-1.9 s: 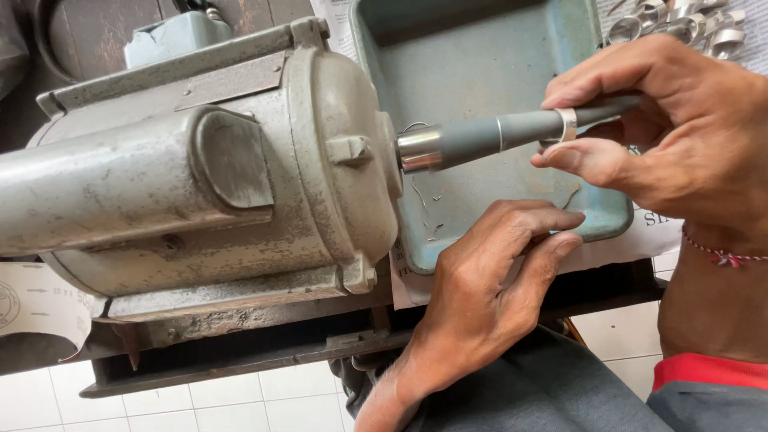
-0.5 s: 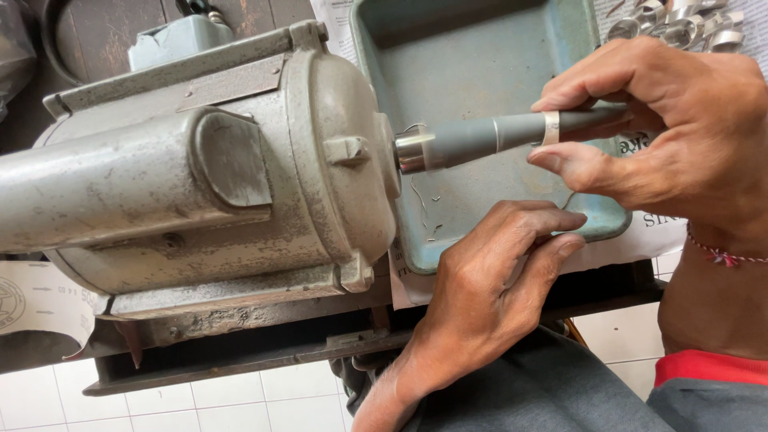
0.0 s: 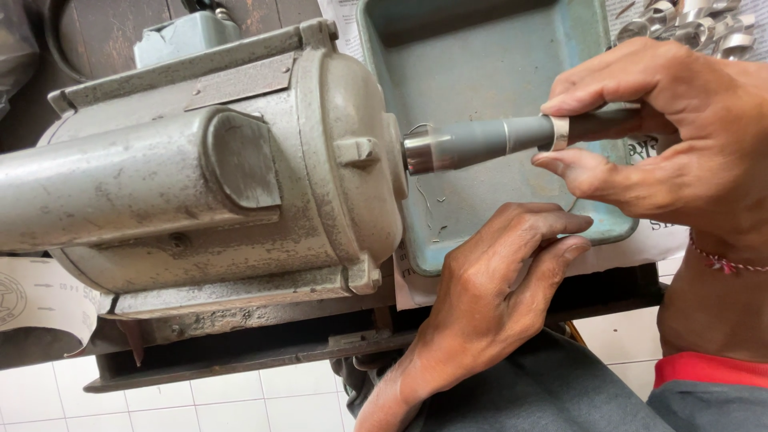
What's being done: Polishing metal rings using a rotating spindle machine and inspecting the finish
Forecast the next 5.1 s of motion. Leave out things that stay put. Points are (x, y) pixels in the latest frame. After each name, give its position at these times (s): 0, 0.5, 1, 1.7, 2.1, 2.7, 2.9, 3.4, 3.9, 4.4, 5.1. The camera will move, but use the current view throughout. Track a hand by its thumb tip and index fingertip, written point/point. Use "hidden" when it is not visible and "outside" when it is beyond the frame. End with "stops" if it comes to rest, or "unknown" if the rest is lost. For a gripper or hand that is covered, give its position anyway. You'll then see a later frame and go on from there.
right hand: (535, 152)/(566, 104) (536, 150)/(568, 101) (539, 153)/(548, 136) (535, 148)/(566, 105) (536, 150)/(571, 102) (537, 153)/(564, 99) (538, 151)/(563, 100) (544, 153)/(571, 99) (541, 151)/(563, 108) (539, 146)/(559, 105) (542, 140)/(557, 105)

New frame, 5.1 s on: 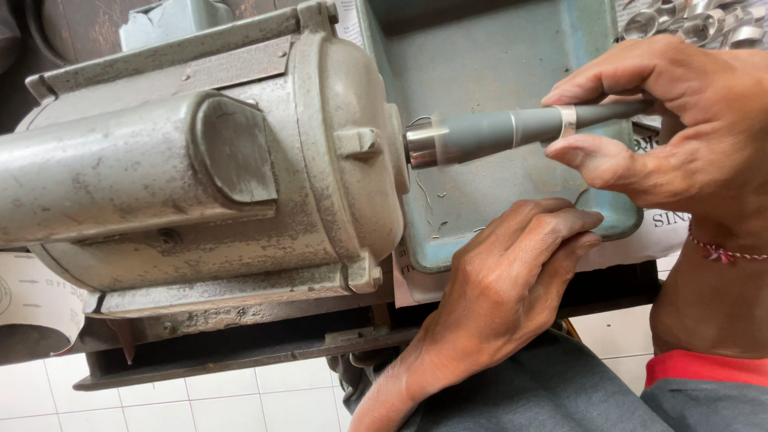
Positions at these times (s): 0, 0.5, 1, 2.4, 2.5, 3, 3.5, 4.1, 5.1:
silver metal ring: (566, 122) (663, 110) (629, 208) (596, 190) (600, 193) (597, 189) (592, 190) (593, 190) (672, 109)
left hand: (589, 239)/(590, 222) (591, 241)/(597, 222) (603, 229)/(595, 204) (559, 199)/(565, 178) (564, 202)/(569, 178) (574, 204)/(588, 163) (571, 206)/(585, 161) (563, 207)/(581, 152) (553, 250)/(579, 231)
right hand: (548, 135)/(564, 98) (638, 124)/(656, 90) (635, 228)/(611, 188) (617, 184)/(609, 177) (617, 189)/(616, 184) (606, 200)/(624, 195) (599, 209)/(626, 193) (588, 210)/(614, 163) (655, 127)/(687, 75)

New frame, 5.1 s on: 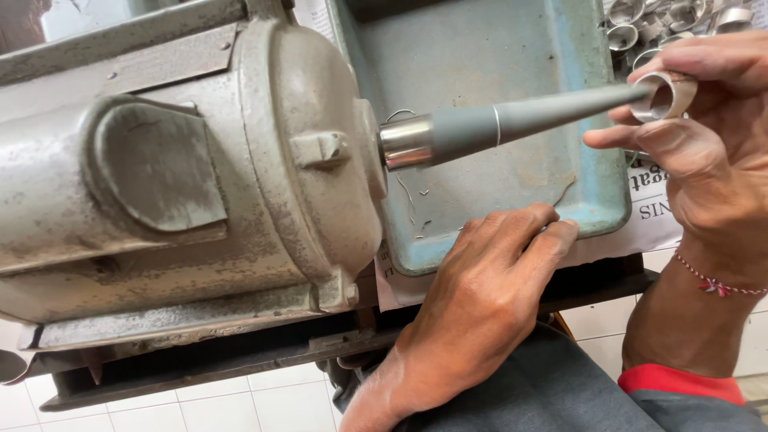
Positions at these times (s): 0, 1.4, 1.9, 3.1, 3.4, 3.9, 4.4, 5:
silver metal ring: (662, 97) (581, 113) (586, 111) (581, 114) (578, 112) (576, 115) (583, 111) (583, 111)
left hand: (541, 249)/(568, 229) (549, 244)/(557, 234) (556, 244)/(559, 236) (557, 239)/(554, 229) (563, 240)/(556, 229) stops
right hand: (644, 117)/(677, 61) (562, 132)/(578, 86) (547, 136)/(599, 74) (545, 146)/(587, 83) (544, 138)/(592, 80) (543, 142)/(589, 83) (548, 131)/(599, 80) (550, 134)/(606, 83)

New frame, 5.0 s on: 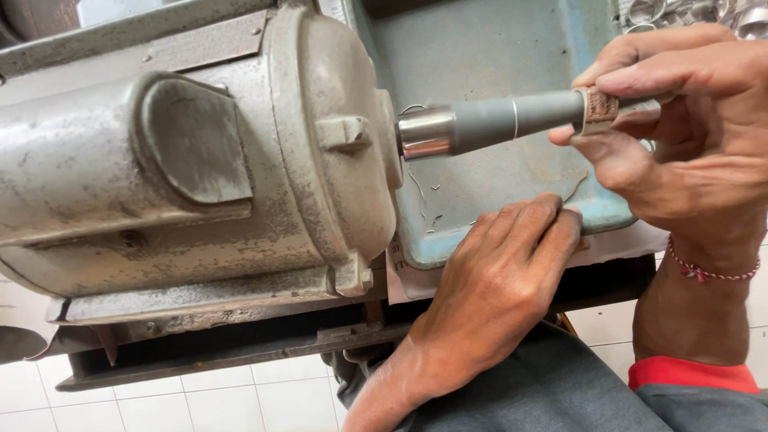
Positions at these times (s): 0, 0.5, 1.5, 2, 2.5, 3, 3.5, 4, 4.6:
silver metal ring: (598, 109) (601, 109) (601, 111) (662, 92) (670, 168) (582, 205) (573, 205) (590, 200) (664, 153)
left hand: (578, 234)/(566, 225) (577, 232)/(568, 221) (581, 230)/(567, 220) (584, 233)/(564, 221) (583, 234)/(586, 201) (546, 237)/(551, 193) (546, 225)/(554, 191) (554, 224)/(562, 186) (565, 239)/(580, 218)
right hand: (564, 132)/(621, 81) (566, 131)/(622, 73) (569, 128)/(626, 70) (646, 99)/(680, 59) (640, 194)/(695, 145) (579, 229)/(586, 173) (573, 226)/(593, 179) (577, 213)/(613, 168) (651, 178)/(688, 127)

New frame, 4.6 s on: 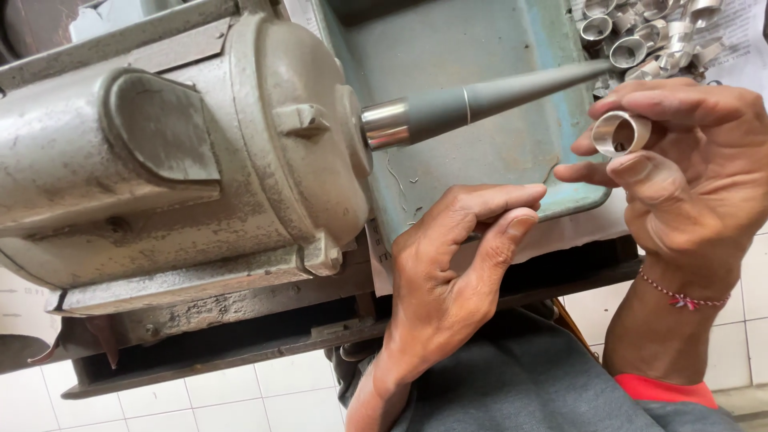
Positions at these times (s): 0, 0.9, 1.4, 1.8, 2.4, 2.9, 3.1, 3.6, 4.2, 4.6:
silver metal ring: (620, 133) (607, 80) (571, 78) (550, 87) (547, 91) (550, 93) (551, 91) (554, 87) (551, 91) (557, 91)
right hand: (609, 157)/(640, 107) (560, 105)/(616, 48) (534, 99)/(576, 45) (528, 104)/(554, 59) (520, 124)/(557, 59) (523, 119)/(550, 65) (526, 117)/(557, 62) (538, 115)/(550, 62) (525, 117)/(560, 59) (527, 112)/(559, 68)

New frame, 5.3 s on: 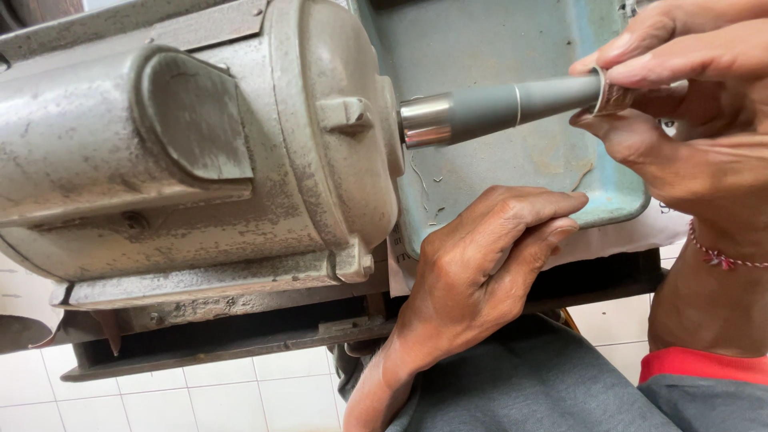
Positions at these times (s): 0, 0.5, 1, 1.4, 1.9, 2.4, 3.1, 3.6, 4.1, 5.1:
silver metal ring: (612, 92) (613, 93) (621, 97) (750, 99) (690, 160) (653, 161) (603, 166) (628, 172) (637, 168) (639, 225)
left hand: (564, 229)/(577, 203) (565, 228)/(579, 202) (564, 228)/(579, 198) (563, 229)/(578, 200) (561, 229)/(582, 201) (562, 226)/(580, 200) (564, 222)/(576, 207) (568, 227)/(581, 200) (572, 225)/(586, 202) (614, 242)/(612, 188)
right hand: (574, 114)/(633, 72) (583, 120)/(639, 70) (589, 127)/(642, 63) (739, 111)/(719, 136) (649, 185)/(713, 125) (622, 173)/(681, 140) (591, 176)/(634, 132) (632, 196)/(622, 182) (661, 166)/(640, 174) (659, 247)/(642, 240)

